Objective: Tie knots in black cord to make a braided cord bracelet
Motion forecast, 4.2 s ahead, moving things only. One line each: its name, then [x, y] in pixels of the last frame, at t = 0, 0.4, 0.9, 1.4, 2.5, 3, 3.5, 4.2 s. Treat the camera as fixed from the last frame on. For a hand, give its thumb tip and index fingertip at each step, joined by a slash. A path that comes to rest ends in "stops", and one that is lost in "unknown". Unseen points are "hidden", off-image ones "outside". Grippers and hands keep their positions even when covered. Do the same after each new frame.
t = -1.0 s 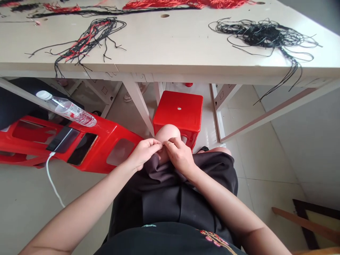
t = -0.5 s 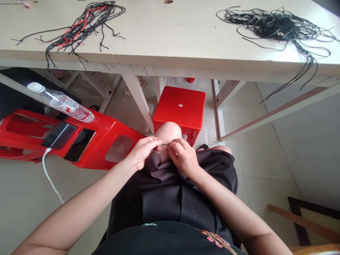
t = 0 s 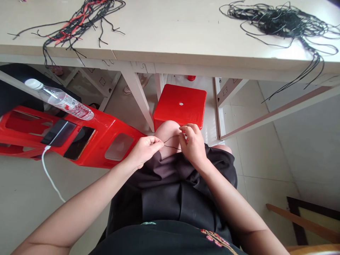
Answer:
thin black cord: [172, 142] [165, 146] [171, 142] [169, 146] [163, 150] [162, 154] [162, 153] [157, 146]
left hand: [163, 144]/[162, 147] [163, 146]/[161, 149] [158, 146]/[158, 148] [157, 149]/[156, 153] [152, 150]/[150, 155] [149, 156]/[148, 161] [149, 154]/[149, 160] [152, 147]/[152, 152]
right hand: [180, 136]/[176, 133] [168, 147]/[168, 148] [194, 136]/[192, 135] [166, 180]/[161, 180] [172, 172]/[177, 160] [173, 177]/[173, 191] [175, 158]/[172, 158] [163, 136]/[168, 122]

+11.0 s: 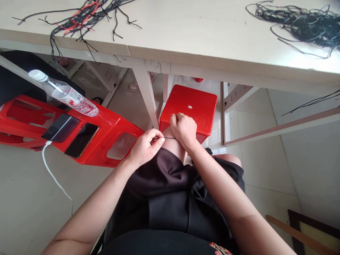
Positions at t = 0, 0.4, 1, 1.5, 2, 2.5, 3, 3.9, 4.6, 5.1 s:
thin black cord: [169, 138] [169, 137] [168, 138] [168, 138] [169, 138] [169, 139] [168, 139] [168, 139] [177, 140] [179, 141]
left hand: [163, 139]/[162, 140] [163, 137]/[162, 140] [163, 140]/[162, 139] [161, 138]/[161, 140] [162, 138]/[162, 142] [163, 140]/[162, 142] [162, 141]/[163, 141] [166, 141]/[165, 137] [175, 139]/[174, 144] [175, 139]/[171, 143]
right hand: [175, 115]/[175, 124] [174, 116]/[175, 124] [174, 116]/[175, 124] [174, 116]/[175, 125] [174, 116]/[175, 125] [174, 116]/[175, 125] [174, 116]/[175, 125] [174, 116]/[175, 125] [174, 111]/[174, 125] [180, 146]/[180, 136]

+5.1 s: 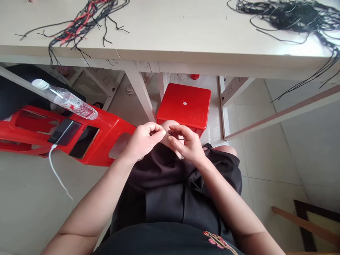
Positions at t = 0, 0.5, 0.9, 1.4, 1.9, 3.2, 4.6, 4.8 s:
thin black cord: [169, 133] [169, 144] [169, 149] [169, 158] [170, 155] [181, 148] [174, 145] [174, 144]
left hand: [165, 132]/[163, 136] [167, 142]/[163, 148] [170, 152]/[165, 155] [170, 156]/[165, 157] [170, 153]/[169, 149] [162, 150]/[160, 151] [161, 143]/[161, 143] [163, 141]/[162, 142]
right hand: [170, 138]/[170, 129] [172, 144]/[171, 149] [171, 147]/[174, 154] [174, 164]/[177, 168] [175, 164]/[177, 167] [201, 153]/[198, 150] unknown

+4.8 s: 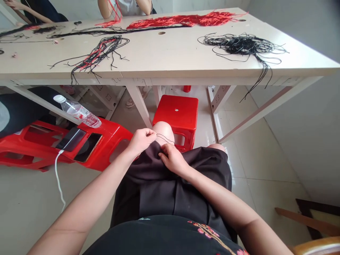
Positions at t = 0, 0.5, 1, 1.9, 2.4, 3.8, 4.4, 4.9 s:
thin black cord: [165, 138] [160, 138] [159, 139] [166, 140] [165, 141] [156, 149] [156, 142] [154, 151]
left hand: [156, 135]/[156, 137] [158, 139]/[158, 141] [156, 141]/[155, 143] [153, 142]/[154, 144] [153, 143]/[153, 144] [151, 151]/[151, 154] [152, 143]/[152, 146] [150, 152]/[151, 154]
right hand: [158, 161]/[156, 156] [161, 145]/[160, 133] [160, 143]/[155, 131] [178, 137]/[178, 139] [181, 135]/[181, 129] [154, 153]/[162, 137] [154, 144]/[164, 128] [153, 159]/[153, 146]

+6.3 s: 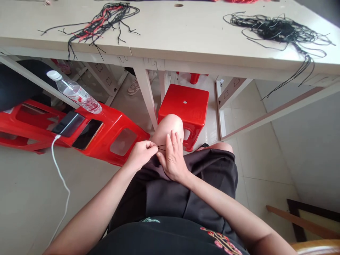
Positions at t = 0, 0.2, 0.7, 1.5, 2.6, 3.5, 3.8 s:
thin black cord: [162, 147] [162, 143] [162, 137] [161, 132] [160, 128] [162, 123] [162, 123]
left hand: [157, 147]/[156, 149] [158, 144]/[158, 146] [161, 137]/[160, 139] [158, 131]/[158, 133] [158, 129]/[156, 130] [159, 127]/[157, 127] [159, 126]/[157, 127]
right hand: [163, 151]/[167, 135] [157, 148]/[165, 130] [164, 130]/[168, 115] [164, 120]/[169, 108] [163, 112]/[167, 109] [164, 107]/[168, 115] [164, 105]/[168, 113]

